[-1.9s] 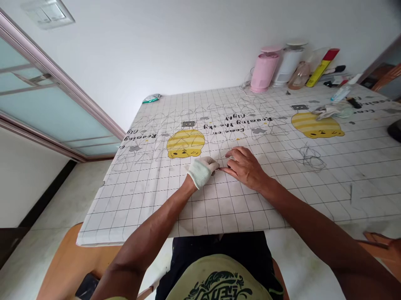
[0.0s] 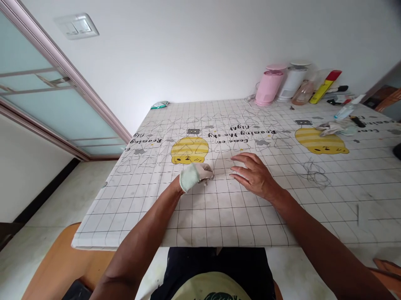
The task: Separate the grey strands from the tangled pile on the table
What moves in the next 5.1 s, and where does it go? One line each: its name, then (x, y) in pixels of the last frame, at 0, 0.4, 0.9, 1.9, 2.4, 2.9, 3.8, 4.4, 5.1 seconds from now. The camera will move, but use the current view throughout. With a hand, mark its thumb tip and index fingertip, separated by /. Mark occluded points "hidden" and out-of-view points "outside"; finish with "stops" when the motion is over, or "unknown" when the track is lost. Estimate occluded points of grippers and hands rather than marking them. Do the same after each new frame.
thin grey strand: (222, 175) (219, 164) (211, 147) (211, 156) (210, 153) (210, 155) (210, 157) (214, 158) (216, 157)
left hand: (212, 176)/(211, 178) (215, 168)/(214, 171) (189, 146)/(195, 144) (206, 164)/(211, 160) (202, 163)/(208, 154) unknown
right hand: (234, 174)/(230, 171) (228, 157)/(224, 162) (219, 150)/(221, 159) (215, 157)/(218, 165) (214, 156)/(217, 162) (213, 155)/(216, 161) (212, 162)/(213, 167) (217, 159)/(220, 166) (221, 158)/(223, 164)

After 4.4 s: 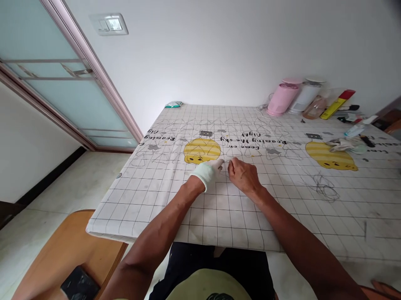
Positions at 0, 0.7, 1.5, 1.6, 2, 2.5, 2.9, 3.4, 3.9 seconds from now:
thin grey strand: (227, 161) (230, 160) (232, 159) (231, 159) (233, 160) (233, 159) (236, 155) (231, 170) (222, 160)
left hand: (219, 167)/(221, 165) (217, 165)/(220, 163) (226, 161)/(229, 166) (225, 161)/(229, 166) (227, 163)/(230, 166) (229, 164)/(231, 168) (221, 156)/(223, 161) (173, 156)/(178, 157) (170, 158)/(175, 158)
right hand: (232, 163)/(233, 169) (235, 162)/(236, 168) (234, 158)/(235, 164) (234, 158)/(234, 162) (238, 159)/(233, 162) (238, 157)/(234, 159) (239, 155)/(236, 159) (231, 171)/(232, 173) (222, 163)/(221, 164)

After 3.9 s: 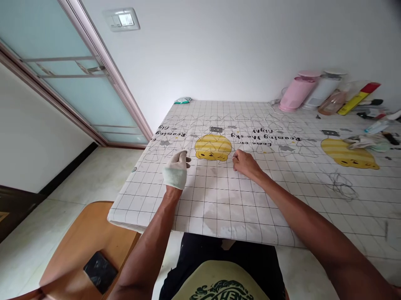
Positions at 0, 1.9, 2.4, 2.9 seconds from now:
left hand: (184, 153)/(188, 153) (198, 160)/(198, 160) (199, 162)/(201, 162) (203, 163)/(204, 164)
right hand: (234, 159)/(233, 160) (351, 206)/(340, 206) (359, 219)/(348, 218) (365, 207)/(365, 208)

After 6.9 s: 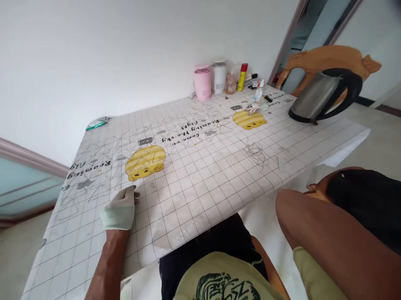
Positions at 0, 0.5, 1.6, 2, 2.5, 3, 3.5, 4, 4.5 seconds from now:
thin grey strand: hidden hidden (278, 131) (229, 134) (164, 162) (164, 164) (167, 166) (161, 166) (166, 163)
left hand: (133, 187)/(137, 186) (136, 187)/(140, 187) (136, 186)/(140, 188) (167, 171)/(171, 170) (162, 157)/(167, 158) (165, 169)/(169, 176) (167, 169)/(172, 177) (161, 168)/(166, 172) (166, 167)/(172, 166)

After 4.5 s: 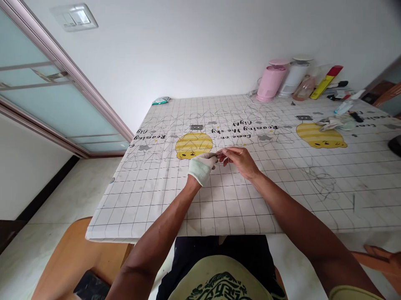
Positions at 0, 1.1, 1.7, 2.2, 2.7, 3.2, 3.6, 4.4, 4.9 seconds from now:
thin grey strand: (218, 154) (215, 168) (214, 169) (213, 164) (218, 152) (220, 156) (215, 157) (214, 162) (218, 161)
left hand: (216, 158)/(220, 158) (212, 165)/(210, 171) (210, 168)/(208, 174) (205, 166)/(205, 172) (201, 153)/(201, 161) (211, 159)/(213, 164) (202, 146)/(205, 145) (206, 160)/(210, 160) (212, 167)/(217, 165)
right hand: (223, 149)/(217, 154) (216, 167)/(224, 171) (217, 169)/(227, 173) (222, 163)/(230, 168) (234, 144)/(230, 152) (228, 146)/(224, 155) (218, 161)/(227, 168) (218, 166)/(224, 171) (223, 159)/(228, 166)

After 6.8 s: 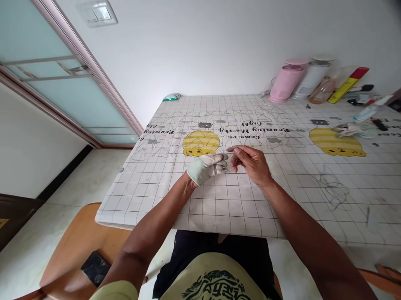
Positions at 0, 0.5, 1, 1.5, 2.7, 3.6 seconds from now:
left hand: (225, 156)/(227, 159) (223, 154)/(224, 157) (223, 157)/(224, 160) (224, 158)/(226, 161) (227, 167)/(229, 169) (222, 154)/(224, 153)
right hand: (236, 150)/(228, 151) (234, 151)/(231, 155) (234, 153)/(232, 157) (233, 154)/(230, 157) (231, 159)/(226, 161) (230, 156)/(228, 160)

